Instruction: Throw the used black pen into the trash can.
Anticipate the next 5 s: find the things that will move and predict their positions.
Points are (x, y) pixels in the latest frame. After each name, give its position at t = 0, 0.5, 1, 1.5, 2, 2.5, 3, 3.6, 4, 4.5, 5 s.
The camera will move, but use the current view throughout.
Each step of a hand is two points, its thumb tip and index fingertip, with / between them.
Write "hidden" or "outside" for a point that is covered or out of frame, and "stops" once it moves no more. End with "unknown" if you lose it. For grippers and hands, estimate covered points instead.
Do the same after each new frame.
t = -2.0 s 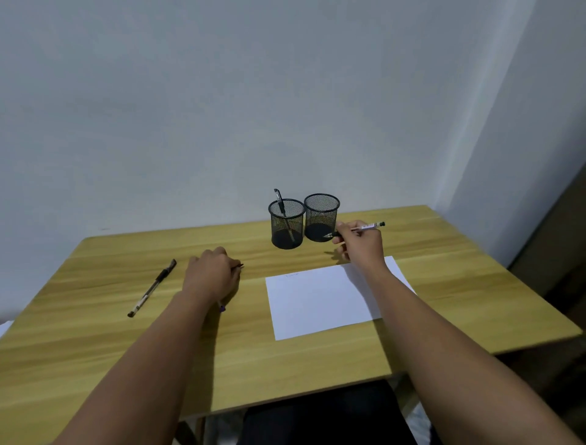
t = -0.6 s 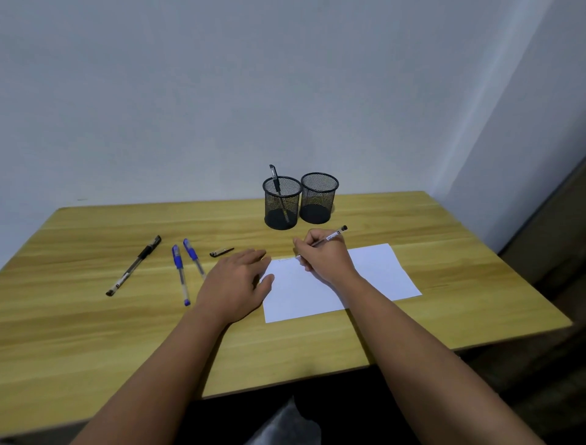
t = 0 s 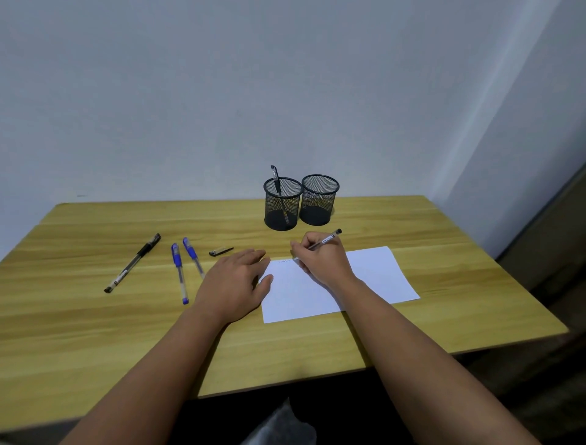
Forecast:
black gel pen: (318, 244) (329, 239) (323, 242) (321, 242) (322, 242) (322, 242) (332, 229) (322, 209) (301, 220) (289, 229) (302, 217)
black pen cap: (221, 251) (221, 251) (221, 251) (221, 251) (221, 251) (221, 251) (221, 251) (226, 251) (234, 234) (248, 229) (277, 205)
left hand: (268, 278)/(267, 264) (267, 278)/(267, 265) (268, 278)/(266, 265) (268, 277)/(267, 263) (267, 277)/(266, 263) (268, 278)/(266, 265) (268, 278)/(263, 268) (221, 246)/(219, 246) (228, 234)/(235, 231) (244, 227)/(253, 227) (269, 204)/(273, 198)
right hand: (294, 244)/(304, 259) (301, 228)/(308, 250) (299, 242)/(309, 258) (300, 243)/(311, 259) (303, 242)/(312, 257) (308, 245)/(319, 257) (302, 225)/(311, 238) (312, 195)/(313, 207) (301, 221)/(301, 220) (288, 234)/(288, 230) (303, 222)/(302, 219)

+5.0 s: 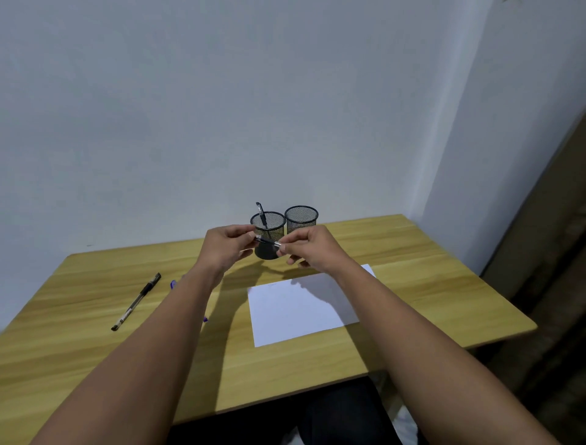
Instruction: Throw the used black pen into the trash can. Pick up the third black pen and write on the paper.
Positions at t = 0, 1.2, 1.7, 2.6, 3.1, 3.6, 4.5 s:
black gel pen: (282, 246) outside hidden hidden hidden hidden hidden
black gel pen: (136, 302) hidden hidden hidden (128, 306) (146, 288) (266, 226)
black pen cap: (257, 238) (562, 436) hidden hidden hidden hidden hidden
black pen cap: (156, 279) hidden hidden hidden hidden (121, 271) (246, 245)
left hand: (252, 237)/(255, 231) (514, 321)/(489, 309) (512, 319)/(485, 309) (189, 258)/(187, 251) (103, 293)/(113, 291) (121, 290)/(120, 275) (246, 244)/(244, 258)
right hand: (283, 250)/(282, 247) outside (580, 416)/outside (253, 250)/(253, 259) (132, 293)/(150, 290) (141, 284)/(152, 288) (256, 226)/(251, 236)

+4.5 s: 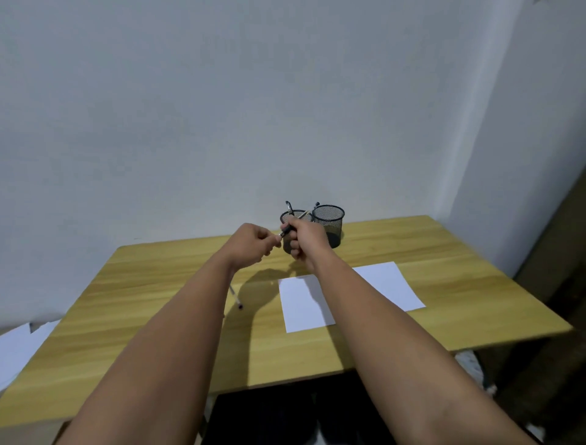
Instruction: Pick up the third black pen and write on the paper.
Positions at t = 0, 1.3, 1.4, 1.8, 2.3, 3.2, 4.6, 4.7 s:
black gel pen: (299, 220) (289, 208) (285, 205) (339, 195) (342, 250) (346, 254) (343, 261) (344, 261)
black pen cap: (279, 238) (281, 227) (275, 221) (253, 258) (252, 263) (250, 272) stops
left hand: (279, 237)/(278, 250) (283, 218)/(280, 234) (280, 217)/(276, 232) (250, 259)/(246, 269) (279, 269)/(277, 259) (288, 290)/(289, 273) stops
right hand: (288, 221)/(283, 231) (281, 203)/(280, 216) (278, 202)/(277, 213) (327, 195)/(325, 204) (324, 248)/(325, 258) (324, 251)/(331, 264) (324, 262)/(333, 276) (325, 262)/(334, 276)

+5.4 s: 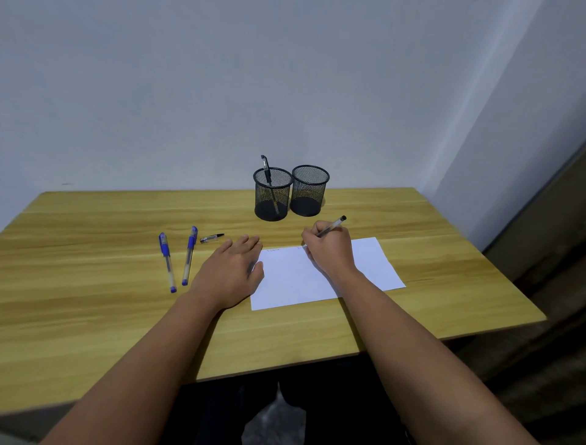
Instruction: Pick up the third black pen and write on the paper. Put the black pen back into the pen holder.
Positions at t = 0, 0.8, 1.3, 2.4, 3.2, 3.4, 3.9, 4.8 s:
black gel pen: (325, 231) (327, 230) (345, 225) (289, 207) (292, 212) (294, 208) (287, 154) (269, 180)
black pen cap: (212, 238) (212, 238) (212, 238) (227, 215) (257, 205) (261, 198) (275, 122) (263, 160)
left hand: (258, 263)/(260, 242) (258, 263)/(260, 242) (258, 261)/(260, 239) (225, 218)/(230, 214) (253, 201)/(256, 202) (257, 194)/(258, 197) (253, 170)/(249, 146) (268, 189)/(241, 167)
right hand: (307, 234)/(317, 248) (312, 234)/(326, 243) (320, 217)/(322, 233) (286, 209)/(286, 207) (286, 214)/(284, 214) (286, 209)/(285, 208) (282, 165)/(286, 161) (275, 166)/(271, 159)

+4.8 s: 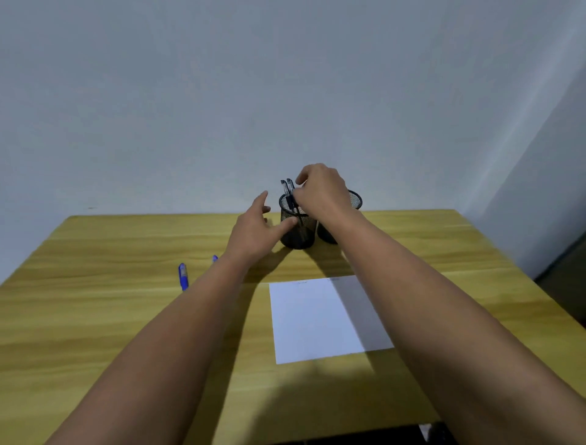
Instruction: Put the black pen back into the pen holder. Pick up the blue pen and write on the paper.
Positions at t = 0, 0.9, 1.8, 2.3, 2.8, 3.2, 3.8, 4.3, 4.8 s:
blue gel pen: (215, 261) (218, 288) (315, 205) (394, 200) (380, 226) (389, 243) (387, 264) (379, 263) (374, 265)
blue pen cap: (215, 259) (212, 264) (279, 224) (248, 253) (221, 267) stops
left hand: (295, 218)/(266, 192) (206, 263)/(215, 255) (280, 224)/(282, 233) (246, 254)/(247, 270) (214, 266)/(214, 266) (287, 290)/(282, 274) (295, 308)/(288, 276) stops
right hand: (303, 192)/(298, 184) (208, 278)/(226, 275) (301, 199)/(286, 215) (383, 193)/(371, 199) (366, 219)/(356, 233) (370, 239)/(363, 250) (355, 255)/(364, 278) (351, 259)/(364, 279) (344, 265)/(359, 281)

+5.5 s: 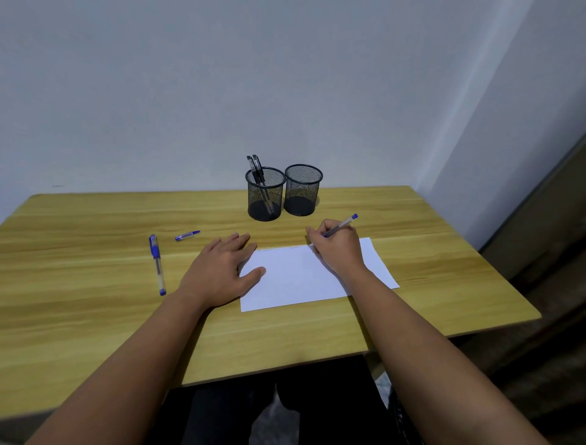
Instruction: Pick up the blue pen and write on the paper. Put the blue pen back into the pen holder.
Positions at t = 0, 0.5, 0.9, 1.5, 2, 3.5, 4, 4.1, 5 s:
blue gel pen: (333, 230) (335, 230) (339, 229) (335, 229) (337, 228) (347, 217) (316, 198) (309, 199) (275, 217)
blue pen cap: (188, 236) (188, 236) (188, 236) (188, 236) (188, 236) (188, 236) (192, 233) (190, 233) (236, 211)
left hand: (260, 268)/(255, 242) (261, 268)/(255, 242) (260, 268)/(255, 242) (260, 268)/(254, 242) (261, 268)/(255, 242) (260, 269)/(254, 241) (188, 234)/(186, 232) (184, 234)/(184, 235) (230, 212)/(239, 212)
right hand: (310, 232)/(321, 245) (311, 230)/(321, 244) (317, 232)/(325, 244) (315, 233)/(321, 244) (319, 233)/(326, 242) (318, 213)/(326, 222) (305, 185)/(306, 195) (302, 188)/(300, 196) (274, 220)/(273, 216)

